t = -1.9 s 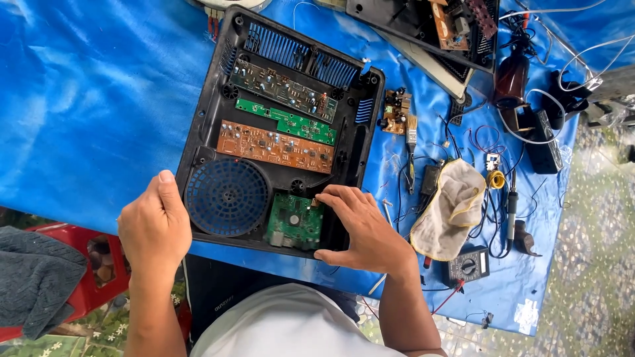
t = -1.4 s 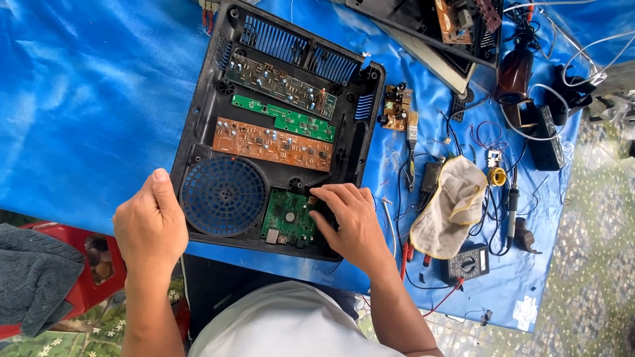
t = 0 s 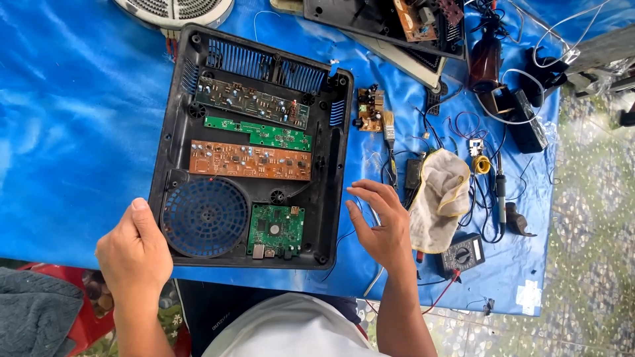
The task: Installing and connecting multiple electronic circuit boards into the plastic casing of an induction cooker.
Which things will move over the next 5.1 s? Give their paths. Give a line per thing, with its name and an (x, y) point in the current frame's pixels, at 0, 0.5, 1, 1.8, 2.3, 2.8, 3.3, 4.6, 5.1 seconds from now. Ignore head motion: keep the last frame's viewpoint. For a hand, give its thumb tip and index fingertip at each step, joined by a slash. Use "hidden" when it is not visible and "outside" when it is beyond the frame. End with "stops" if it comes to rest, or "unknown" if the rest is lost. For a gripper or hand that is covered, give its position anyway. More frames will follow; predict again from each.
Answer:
small dark rectangular module with black wire: (413, 174) (413, 174) (413, 174) (433, 159) (426, 166) (423, 167) (415, 172) (315, 239) (315, 231)
left hand: (138, 205)/(150, 235) (137, 204)/(150, 238) (135, 203)/(148, 236) (132, 200)/(145, 235) (129, 200)/(143, 231) (129, 200)/(142, 234) (135, 205)/(147, 231) (173, 227)/(165, 209) (312, 260)/(308, 231)
right hand: (348, 205)/(348, 190) (390, 202)/(394, 186) (402, 201)/(408, 184) (431, 207)/(433, 200) (503, 202)/(507, 199) (492, 199)/(498, 187) (404, 176)/(421, 161) (323, 233)/(308, 228) (346, 213)/(341, 204)

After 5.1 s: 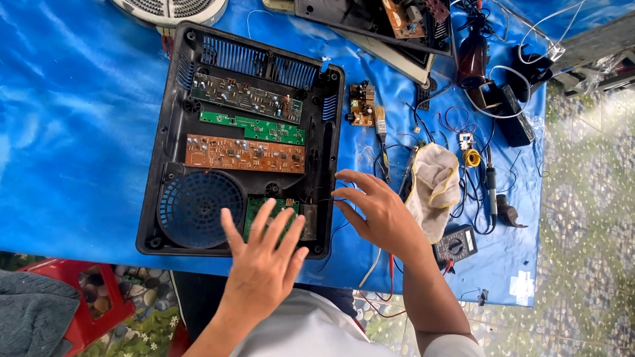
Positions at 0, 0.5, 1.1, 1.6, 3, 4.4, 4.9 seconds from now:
left hand: (305, 249)/(300, 221) (299, 237)/(295, 211) (290, 208)/(300, 188) (301, 193)/(296, 221) (289, 211)/(296, 223) (223, 188)/(208, 160) (274, 161)/(244, 124)
right hand: (337, 204)/(333, 195) (344, 183)/(341, 180) (309, 216)/(304, 210) (318, 232)/(314, 212) (353, 180)/(348, 180) (306, 142)/(309, 144) (310, 130)/(314, 133)

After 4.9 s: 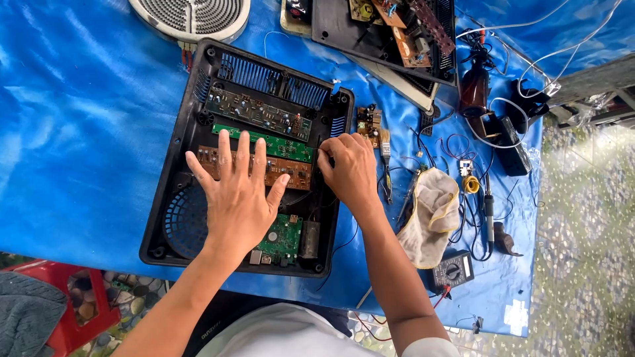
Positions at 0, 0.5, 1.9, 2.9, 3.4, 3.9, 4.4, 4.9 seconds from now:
left hand: (287, 177)/(260, 139) (287, 179)/(258, 145) (286, 179)/(259, 146) (287, 178)/(259, 146) (286, 172)/(260, 152) stops
right hand: (321, 149)/(325, 152) (319, 144)/(322, 146) (316, 142)/(314, 143) (312, 146)/(312, 145) (308, 157)/(303, 145) (308, 154)/(303, 148) stops

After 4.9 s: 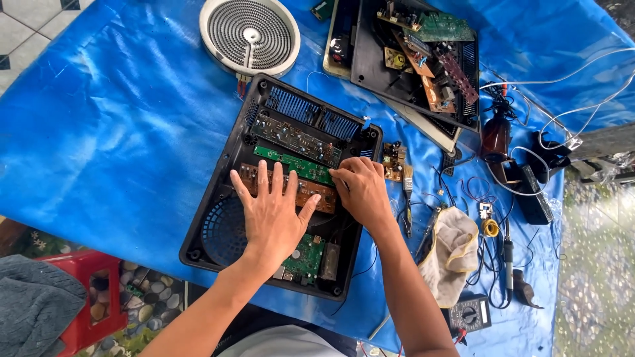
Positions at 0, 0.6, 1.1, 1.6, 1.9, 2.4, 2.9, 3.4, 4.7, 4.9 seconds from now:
left hand: (319, 196)/(294, 175) (216, 201)/(185, 176) (180, 208)/(174, 190) (187, 212)/(185, 191) (188, 212)/(191, 195) (187, 210)/(189, 197) (183, 205)/(188, 199) (184, 206)/(189, 198) (185, 207)/(185, 200) (191, 208)/(187, 194)
right hand: (336, 178)/(333, 177) (329, 179)/(331, 174) (350, 171)/(350, 161) (371, 189)/(368, 178) (373, 207)/(370, 193) (375, 220)/(369, 201) (359, 211)/(357, 193) (353, 211)/(347, 200) (353, 207)/(353, 202) (357, 205)/(358, 200)

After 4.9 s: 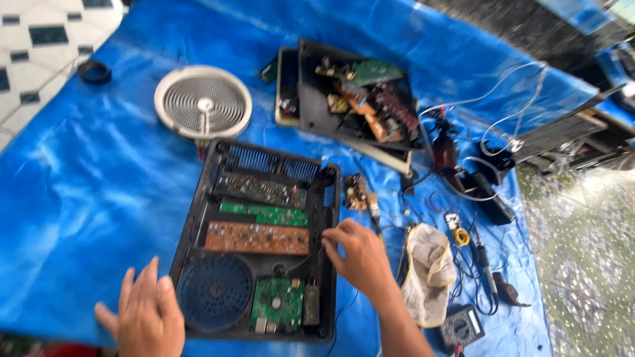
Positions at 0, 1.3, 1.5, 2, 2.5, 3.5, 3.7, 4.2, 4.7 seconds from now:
left hand: (163, 275)/(159, 261) (174, 276)/(147, 257) (192, 272)/(160, 249) (248, 255)/(223, 224) (243, 255)/(218, 225) stops
right hand: (325, 240)/(326, 234) (321, 206)/(318, 203) (320, 202)/(317, 201) (320, 200)/(313, 200) (305, 207)/(305, 197) (312, 203)/(307, 199) (318, 201)/(308, 196) (319, 199)/(310, 202) (322, 195)/(311, 189)

